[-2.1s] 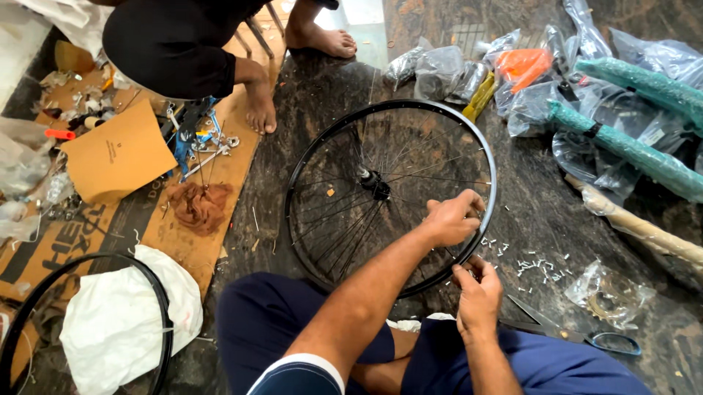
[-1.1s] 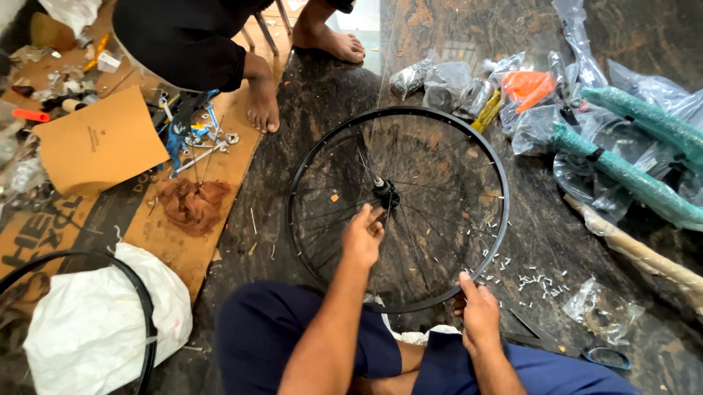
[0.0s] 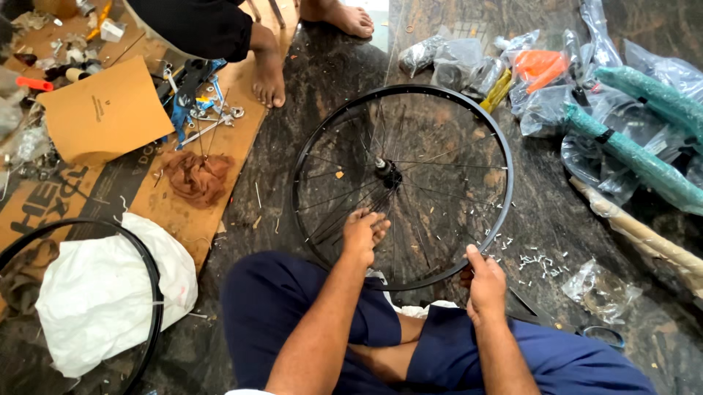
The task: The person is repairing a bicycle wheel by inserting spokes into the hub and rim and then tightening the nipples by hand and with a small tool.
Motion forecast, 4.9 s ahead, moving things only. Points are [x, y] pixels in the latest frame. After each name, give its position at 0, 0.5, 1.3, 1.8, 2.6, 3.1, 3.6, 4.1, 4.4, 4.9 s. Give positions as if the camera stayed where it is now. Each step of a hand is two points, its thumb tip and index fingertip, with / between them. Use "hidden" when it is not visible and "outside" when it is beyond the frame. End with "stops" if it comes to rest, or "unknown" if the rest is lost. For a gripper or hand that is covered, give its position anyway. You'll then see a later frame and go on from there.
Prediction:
black spoked bicycle wheel: [402, 188] [398, 187] [394, 186] [389, 191] [397, 196] [396, 194] [394, 185] [379, 183] stops
left hand: [373, 214]/[368, 207] [364, 188]/[368, 187] [367, 174]/[366, 175] [362, 176]/[353, 175] [413, 254]/[409, 254] [423, 247]/[418, 243] [431, 264]/[428, 268] [445, 251]/[448, 253] stops
right hand: [473, 248]/[467, 259] [475, 252]/[468, 261] [468, 251]/[461, 260] [473, 250]/[464, 260] [469, 252]/[464, 265] [463, 257]/[460, 269] [474, 287]/[472, 277] [477, 278]/[480, 271] [491, 269]/[486, 267] [473, 277]/[476, 271]

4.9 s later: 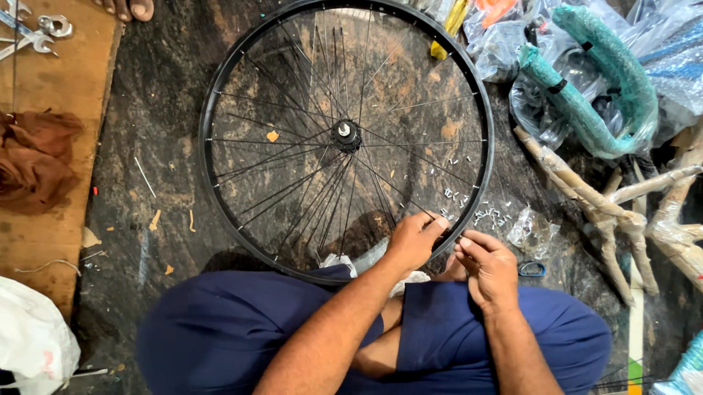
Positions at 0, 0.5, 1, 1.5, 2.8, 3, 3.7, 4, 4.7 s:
black spoked bicycle wheel: [346, 140] [344, 139] [341, 138] [343, 137] [372, 129] [370, 132] [363, 134] stops
left hand: [444, 221]/[444, 224] [440, 220]/[441, 223] [439, 222]/[443, 225] [442, 216]/[443, 222] [430, 189]/[438, 172] [430, 189]/[439, 172] [432, 192]/[441, 175] [432, 195]/[444, 176] [433, 196]/[438, 181]
right hand: [467, 242]/[467, 234] [449, 246]/[449, 240] [451, 239]/[451, 235] [452, 234]/[454, 229] [434, 200]/[435, 195] [432, 200]/[434, 195] [431, 210]/[427, 197] [440, 204]/[433, 195] [430, 206]/[427, 203]

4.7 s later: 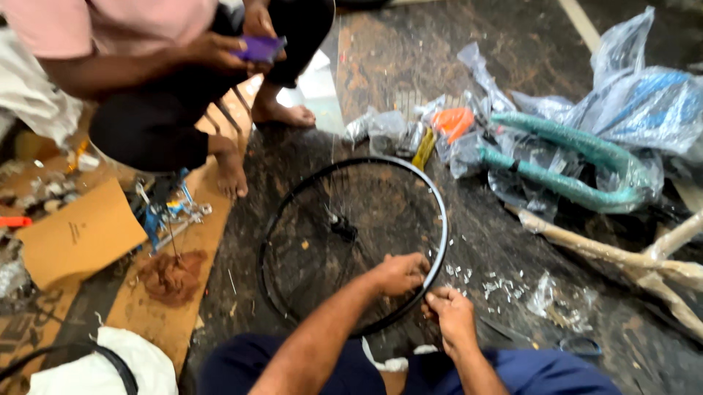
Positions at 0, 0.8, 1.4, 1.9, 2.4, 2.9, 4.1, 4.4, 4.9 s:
black spoked bicycle wheel: [354, 244] [353, 244] [351, 241] [337, 240] [335, 243] [335, 242] [353, 252] stops
left hand: [421, 283]/[426, 271] [419, 285]/[424, 270] [382, 305]/[381, 304] [400, 298]/[400, 292] [393, 294]/[391, 289] [396, 297]/[394, 292] [419, 304]/[423, 290] [418, 299]/[424, 283] [418, 300]/[426, 282]
right hand: [430, 296]/[429, 294] [429, 297]/[428, 296] [428, 296]/[429, 294] [427, 306]/[429, 305] [417, 312]/[419, 308] [413, 315]/[415, 313] [429, 310]/[431, 306] [424, 307]/[426, 304] [424, 306]/[426, 304]

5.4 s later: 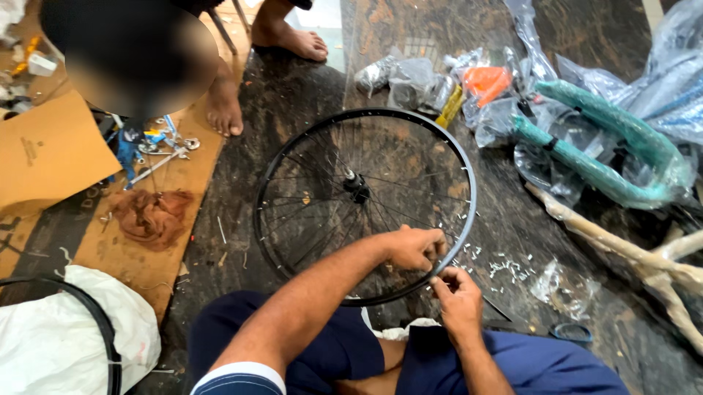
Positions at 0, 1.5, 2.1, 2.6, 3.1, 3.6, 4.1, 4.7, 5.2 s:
black spoked bicycle wheel: [365, 206] [359, 203] [366, 216] [358, 213] [357, 215] [351, 209] [360, 214] [366, 213] [354, 204]
left hand: [428, 270]/[439, 254] [370, 248]/[365, 231] [337, 235]/[331, 230] [338, 231]/[328, 227] [335, 231]/[325, 222] [368, 244]/[369, 245] [365, 251]/[359, 254] [373, 282]/[363, 278] [413, 269]/[412, 269]
right hand: [433, 278]/[436, 275] [448, 267]/[451, 269] [352, 202]/[346, 215] [345, 199]/[340, 211] [350, 239]/[359, 252] [362, 275]/[373, 270] [423, 278]/[427, 292] [424, 282]/[426, 290] [448, 317]/[441, 307]

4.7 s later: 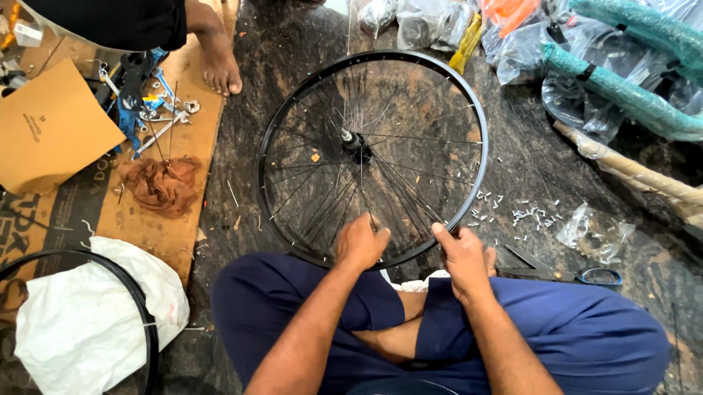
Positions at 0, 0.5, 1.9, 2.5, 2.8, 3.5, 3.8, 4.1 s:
black spoked bicycle wheel: [373, 160] [360, 152] [352, 155] [350, 153] [349, 154] [345, 148] [351, 157] [360, 154]
left hand: [386, 231]/[374, 228] [426, 215]/[425, 215] [426, 210]/[424, 209] [427, 210]/[425, 210] [427, 210]/[426, 210] [420, 202]/[418, 194] [434, 207]/[440, 190] [438, 200]/[446, 186]
right hand: [438, 228]/[440, 236] [464, 261]/[457, 252] [451, 230]/[454, 227] [442, 227]/[446, 224] [444, 225]/[445, 224] [453, 223]/[456, 218] [448, 211]/[451, 203] [448, 208]/[451, 201]

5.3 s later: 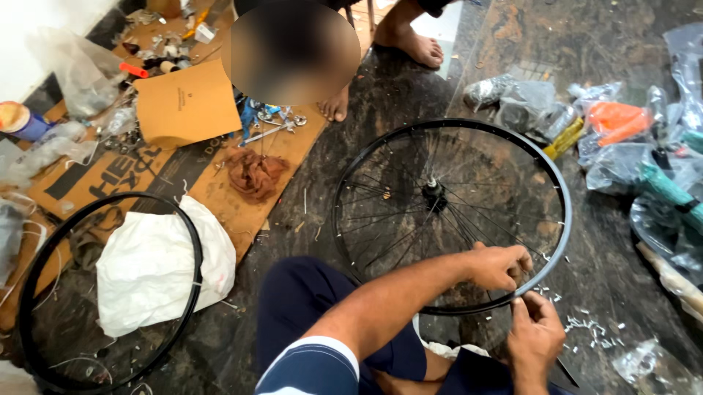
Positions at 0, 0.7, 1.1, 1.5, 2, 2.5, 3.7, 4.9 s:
black spoked bicycle wheel: [451, 214] [448, 210] [450, 206] [453, 207] [451, 205] [453, 205] [448, 206] [430, 199]
left hand: [510, 289]/[525, 267] [505, 285]/[517, 271] [507, 280]/[516, 269] [507, 280]/[518, 267] [506, 278]/[516, 269] [505, 280]/[521, 269] [461, 289]/[457, 285] [478, 284]/[475, 275]
right hand: [517, 297]/[523, 291] [511, 296]/[517, 291] [511, 295]/[517, 289] [511, 297]/[519, 289] [507, 296]/[512, 291] [506, 296]/[513, 288] [500, 305]/[508, 294] [493, 311]/[502, 312]

